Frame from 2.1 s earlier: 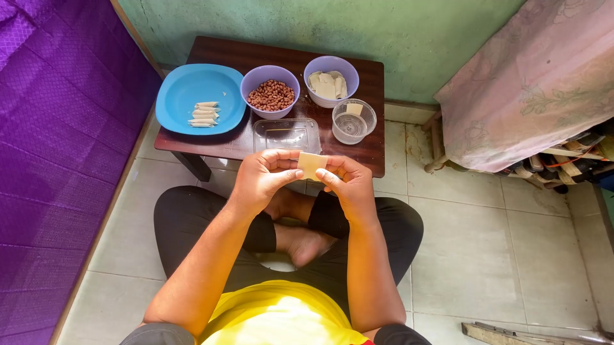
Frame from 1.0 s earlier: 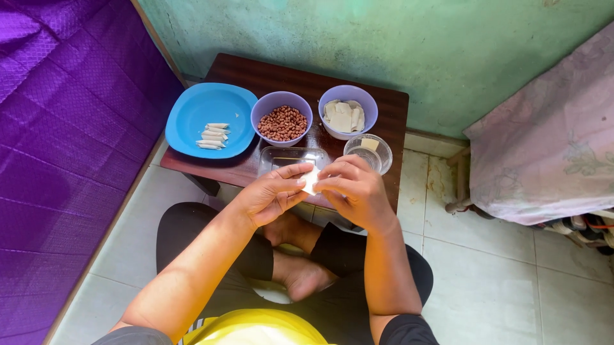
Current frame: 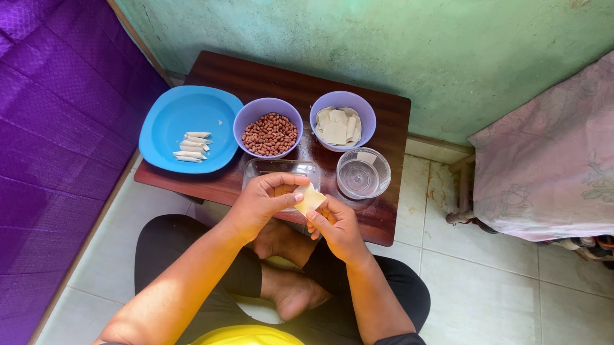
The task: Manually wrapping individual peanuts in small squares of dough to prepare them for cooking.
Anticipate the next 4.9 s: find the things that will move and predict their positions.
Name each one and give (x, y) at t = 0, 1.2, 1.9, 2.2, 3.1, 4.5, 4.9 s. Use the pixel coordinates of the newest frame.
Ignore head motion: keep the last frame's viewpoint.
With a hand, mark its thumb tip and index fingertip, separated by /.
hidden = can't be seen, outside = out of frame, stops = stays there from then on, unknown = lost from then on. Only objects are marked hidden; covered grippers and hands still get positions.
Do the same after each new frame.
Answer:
left hand: (302, 199)/(307, 179) (301, 192)/(304, 191) (305, 201)/(305, 198) (306, 201)/(308, 202) (311, 215)/(314, 214) (310, 206)/(312, 204) (304, 202)/(306, 202)
right hand: (308, 212)/(308, 212) (314, 205)/(311, 214) (320, 201)/(314, 212) (323, 199)/(316, 212) (325, 199)/(322, 212) (322, 201)/(320, 211) (320, 203)/(320, 213)

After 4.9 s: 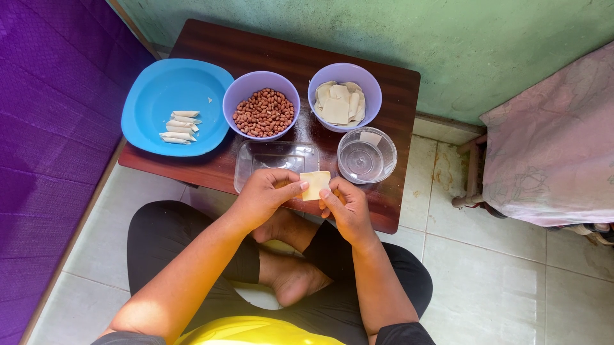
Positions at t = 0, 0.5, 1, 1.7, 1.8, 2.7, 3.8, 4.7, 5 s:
small square of pale dough: (315, 185) (317, 197) (321, 192) (323, 189) (323, 188) (318, 188) (318, 189) (316, 193) (318, 198)
left hand: (304, 188)/(306, 188) (305, 198)/(309, 196) (310, 205)/(310, 198) (310, 202)/(312, 197) (310, 199)/(312, 194) (309, 193)/(313, 191) (305, 191)/(308, 188) (305, 192)/(308, 190) (310, 195)/(314, 193)
right hand: (321, 189)/(321, 199) (326, 187)/(321, 197) (333, 182)/(326, 194) (338, 181)/(330, 193) (337, 182)/(329, 192) (335, 182)/(330, 202) (335, 183)/(334, 212) (323, 188)/(322, 204) (323, 190)/(320, 196)

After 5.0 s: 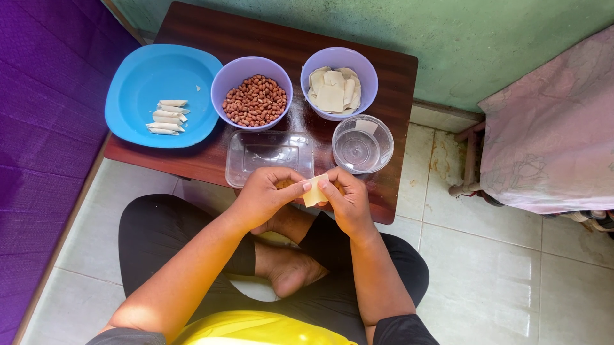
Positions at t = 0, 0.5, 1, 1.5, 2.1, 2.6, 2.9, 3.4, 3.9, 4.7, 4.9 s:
small square of pale dough: (315, 191) (310, 181) (312, 169) (312, 169) (313, 177) (313, 181) (312, 182) (313, 179) (304, 171) (278, 163) (278, 161)
left hand: (307, 188)/(311, 186) (303, 181)/(308, 173) (303, 174)/(307, 170) (304, 178)/(293, 165) (306, 183)/(295, 165) (307, 182)/(305, 167) (306, 184)/(306, 171) (304, 181)/(305, 169) (300, 180)/(300, 172) (262, 166)/(267, 154) (271, 170)/(269, 167)
right hand: (320, 182)/(317, 189) (318, 181)/(317, 174) (314, 186)/(316, 179) (317, 184)/(325, 179) (317, 185)/(331, 153) (321, 183)/(333, 155) (322, 181)/(324, 171) (319, 181)/(322, 173) (312, 179)/(313, 177) (282, 199)/(284, 170) (282, 201)/(283, 170)

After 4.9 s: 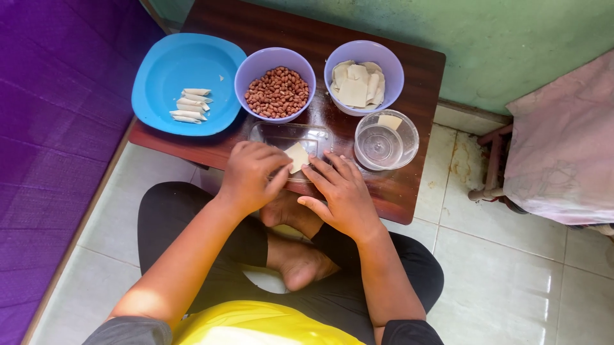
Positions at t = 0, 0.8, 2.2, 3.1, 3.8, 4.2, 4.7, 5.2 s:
small square of pale dough: (296, 157) (293, 154) (288, 168) (298, 167) (298, 167) (304, 158) (310, 164) (309, 167)
left hand: (289, 166)/(288, 163) (290, 183)/(293, 171) (283, 202)/(282, 181) (266, 115)/(268, 108) (273, 108)/(270, 100) (291, 161)/(292, 147) (295, 169)/(298, 156) (295, 165)/(298, 150)
right hand: (298, 198)/(301, 168) (296, 202)/(299, 164) (285, 215)/(291, 178) (292, 116)/(289, 114) (282, 113)/(281, 102) (302, 171)/(320, 150) (304, 176)/(317, 152) (304, 179)/(310, 149)

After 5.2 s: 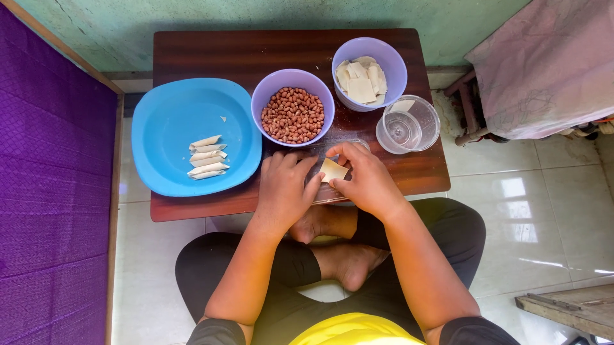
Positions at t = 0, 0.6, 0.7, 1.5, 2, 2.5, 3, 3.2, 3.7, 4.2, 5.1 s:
left hand: (321, 176)/(316, 159) (316, 181)/(314, 160) (314, 181)/(312, 160) (318, 182)/(321, 168) (318, 183)/(318, 167) (320, 183)/(320, 171) (320, 182)/(310, 173) (321, 182)/(311, 174) (326, 186)/(317, 174) (328, 187)/(319, 175) (325, 190)/(323, 171)
right hand: (332, 185)/(328, 154) (336, 177)/(337, 149) (336, 181)/(335, 159) (342, 181)/(341, 170) (338, 185)/(342, 163) (336, 182)/(336, 165) (335, 181)/(341, 151) (337, 180)/(341, 153) (334, 191)/(338, 181) (341, 188)/(346, 159) (344, 179)/(344, 160)

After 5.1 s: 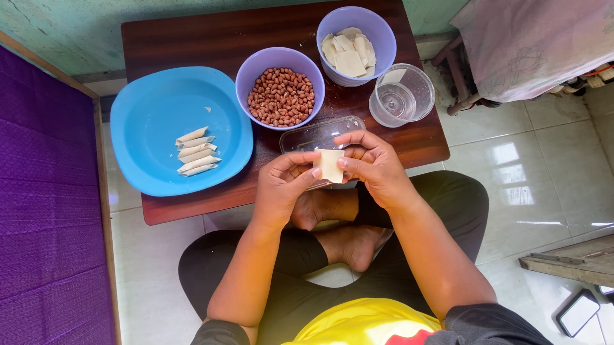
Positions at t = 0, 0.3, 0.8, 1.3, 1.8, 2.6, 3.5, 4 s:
small square of pale dough: (331, 166) (328, 166) (329, 169) (333, 168) (327, 168) (326, 158) (328, 153) (328, 152)
left hand: (321, 174)/(317, 155) (318, 169)/(308, 151) (323, 171)/(313, 151) (336, 184)/(322, 147) (323, 176)/(321, 144) (314, 167)/(297, 137) (331, 179)/(330, 166) (331, 181)/(328, 173)
right hand: (340, 161)/(338, 142) (339, 164)/(335, 145) (336, 163)/(335, 157) (340, 160)/(340, 156) (342, 164)/(342, 160) (342, 164)/(340, 167) (342, 162)/(345, 159) (340, 161)/(338, 160)

